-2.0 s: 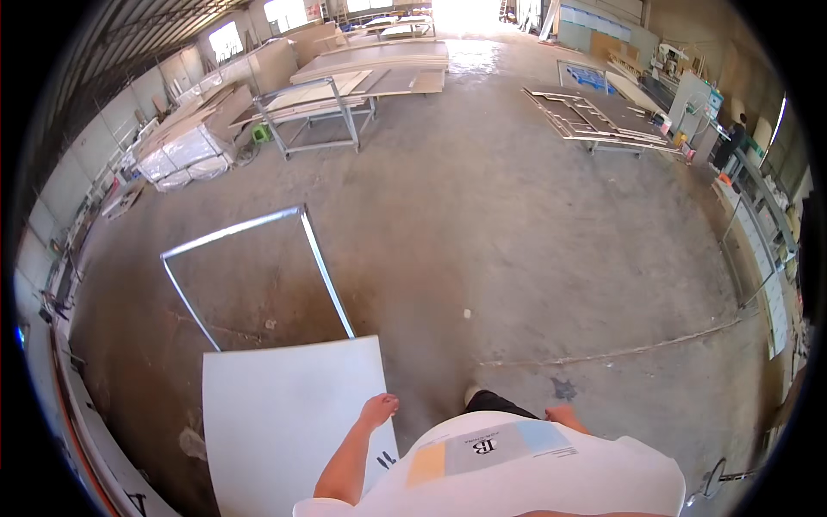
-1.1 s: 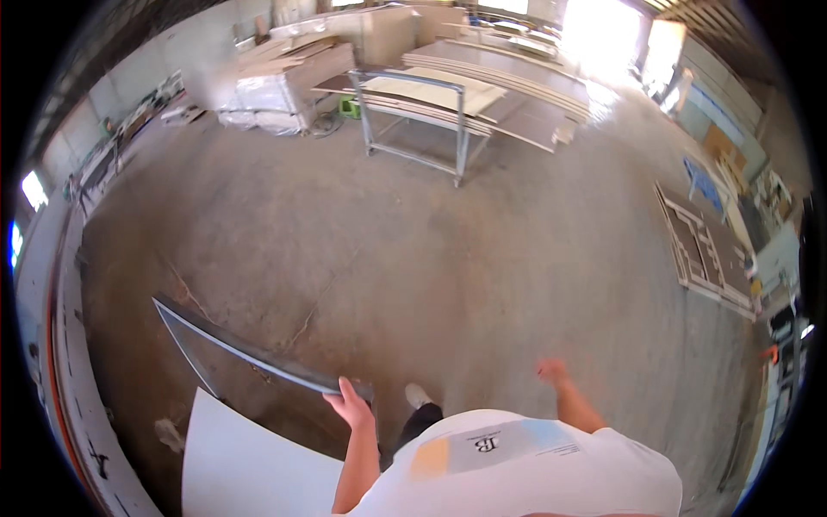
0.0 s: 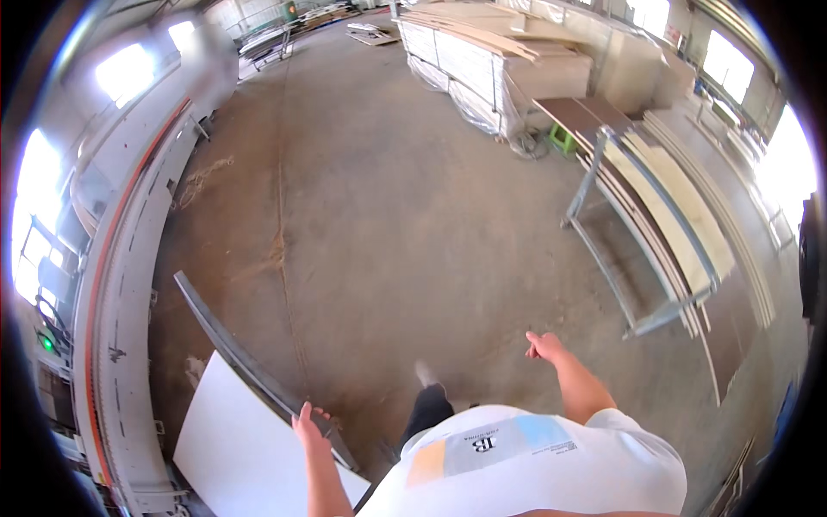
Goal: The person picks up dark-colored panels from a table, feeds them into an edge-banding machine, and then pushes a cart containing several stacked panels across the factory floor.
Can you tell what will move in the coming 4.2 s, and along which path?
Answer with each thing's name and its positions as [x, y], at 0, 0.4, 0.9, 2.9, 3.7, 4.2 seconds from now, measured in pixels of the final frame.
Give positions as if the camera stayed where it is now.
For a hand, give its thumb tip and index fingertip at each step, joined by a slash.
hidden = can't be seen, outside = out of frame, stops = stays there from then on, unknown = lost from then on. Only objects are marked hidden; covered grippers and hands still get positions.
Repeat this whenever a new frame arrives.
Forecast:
metal-framed cart with white board top: [246, 446] [239, 372] [236, 304] [257, 126] [252, 102] [257, 89]
left hand: [308, 405]/[306, 406] [296, 321]/[295, 327] [269, 254]/[271, 259] [268, 109]/[269, 113] [265, 89]/[269, 91] [268, 77]/[270, 78]
right hand: [528, 338]/[531, 354] [516, 317]/[520, 322] [469, 231]/[475, 234] [377, 90]/[380, 92] [350, 68]/[354, 68] [351, 63]/[353, 64]

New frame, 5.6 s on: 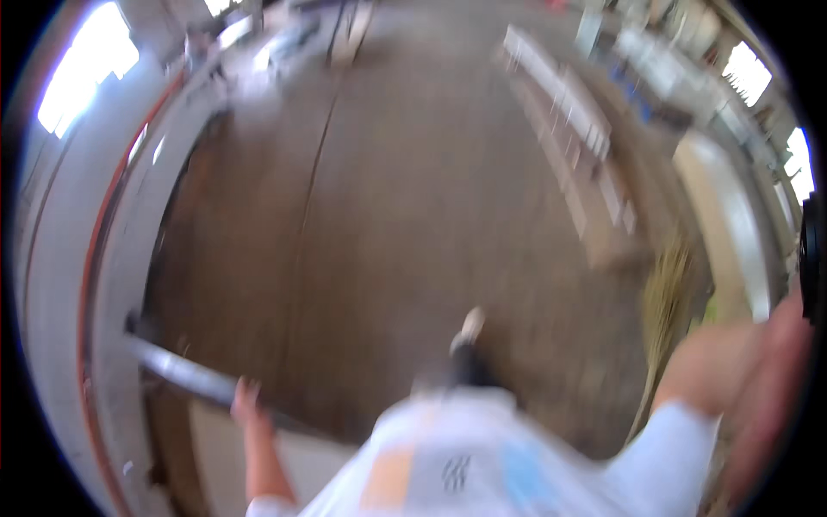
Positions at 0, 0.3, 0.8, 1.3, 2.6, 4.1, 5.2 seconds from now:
metal-framed cart with white board top: [239, 452] [168, 337] [251, 273] [268, 175] [291, 73] [326, 26] [343, 4]
left hand: [245, 386]/[248, 381] [242, 343]/[245, 344] [273, 240]/[273, 245] [293, 152]/[289, 160] [290, 69]/[273, 77] [329, 29]/[333, 31] outside/[377, 1]

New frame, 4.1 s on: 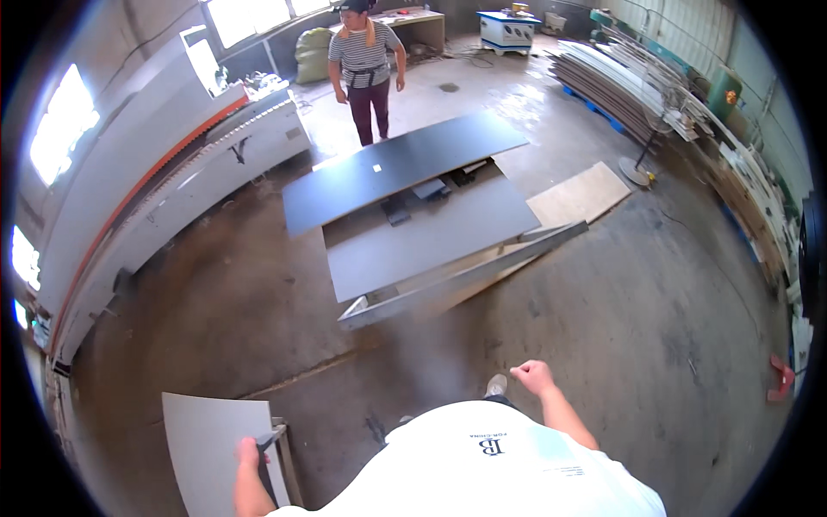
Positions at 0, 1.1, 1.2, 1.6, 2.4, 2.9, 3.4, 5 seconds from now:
metal-framed cart with white board top: [217, 452] [366, 385] [383, 402] [426, 452] [679, 288] stops
left hand: [252, 438]/[258, 443] [477, 454]/[470, 459] [488, 452]/[476, 457] [579, 435]/[546, 453] [471, 419]/[462, 420] [449, 279]/[442, 276] [423, 230]/[418, 223] unknown
right hand: [515, 369]/[519, 372] [511, 258]/[513, 261] [508, 262]/[511, 265] [510, 260]/[518, 265] [504, 270]/[509, 277] [512, 255]/[519, 262] [520, 247]/[527, 257] [525, 246]/[530, 252]

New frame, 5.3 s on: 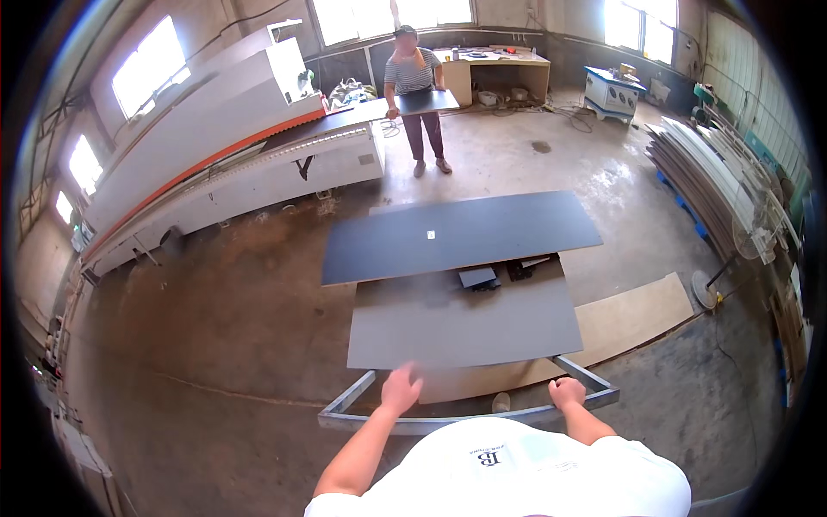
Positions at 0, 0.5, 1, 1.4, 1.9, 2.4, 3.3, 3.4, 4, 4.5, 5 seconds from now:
left hand: [422, 378]/[416, 362] [445, 343]/[433, 309] [482, 398]/[484, 394] [480, 399]/[478, 397] [455, 357]/[455, 346] [442, 406]/[438, 406] [434, 335]/[438, 329] [445, 348]/[450, 345] [445, 416]/[442, 414] stops

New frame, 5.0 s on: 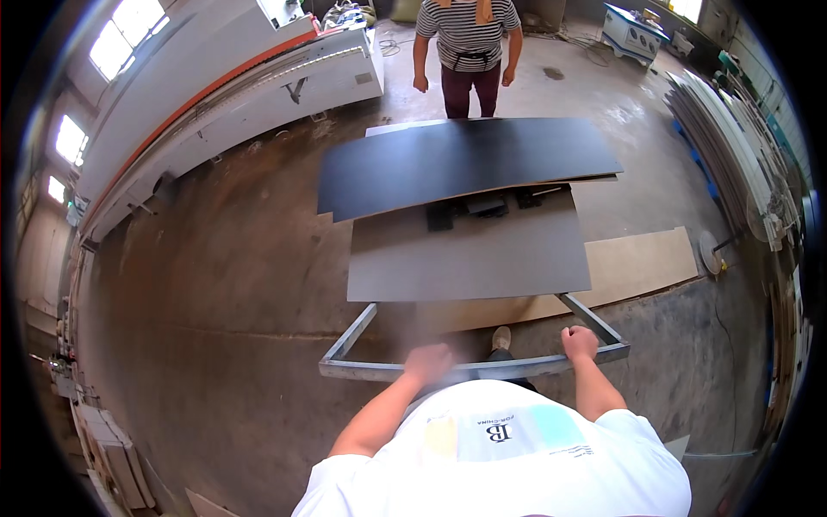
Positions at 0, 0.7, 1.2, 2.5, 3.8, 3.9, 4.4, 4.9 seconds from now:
left hand: [449, 354]/[445, 353] [448, 341]/[445, 335] [437, 319]/[441, 319] [418, 337]/[416, 334] [425, 254]/[427, 237] [431, 279]/[436, 271] [385, 343]/[383, 341] [383, 338]/[382, 339]

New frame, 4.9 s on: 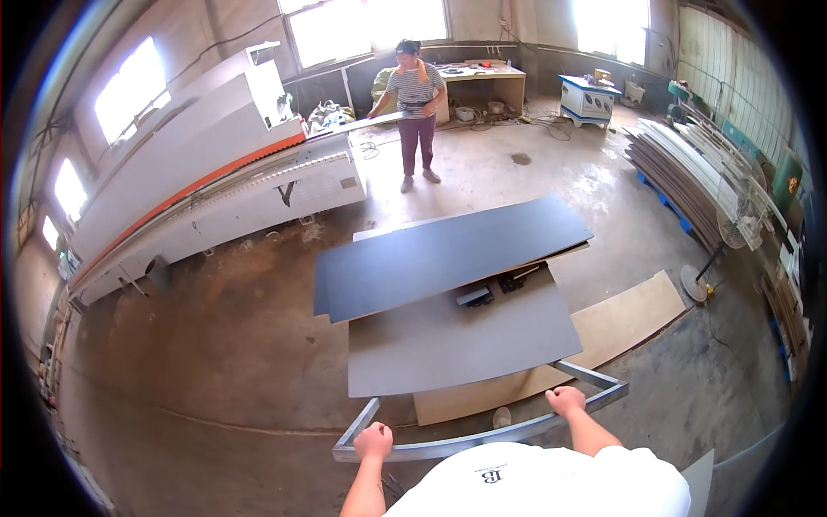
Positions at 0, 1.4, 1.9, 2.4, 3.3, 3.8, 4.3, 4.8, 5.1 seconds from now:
left hand: [386, 427]/[385, 429] [393, 426]/[390, 428] [397, 422]/[395, 423] [402, 336]/[397, 321] [439, 420]/[436, 414] [439, 419]/[433, 409] [441, 385]/[440, 374] [456, 431]/[453, 431] [455, 431]/[453, 432]

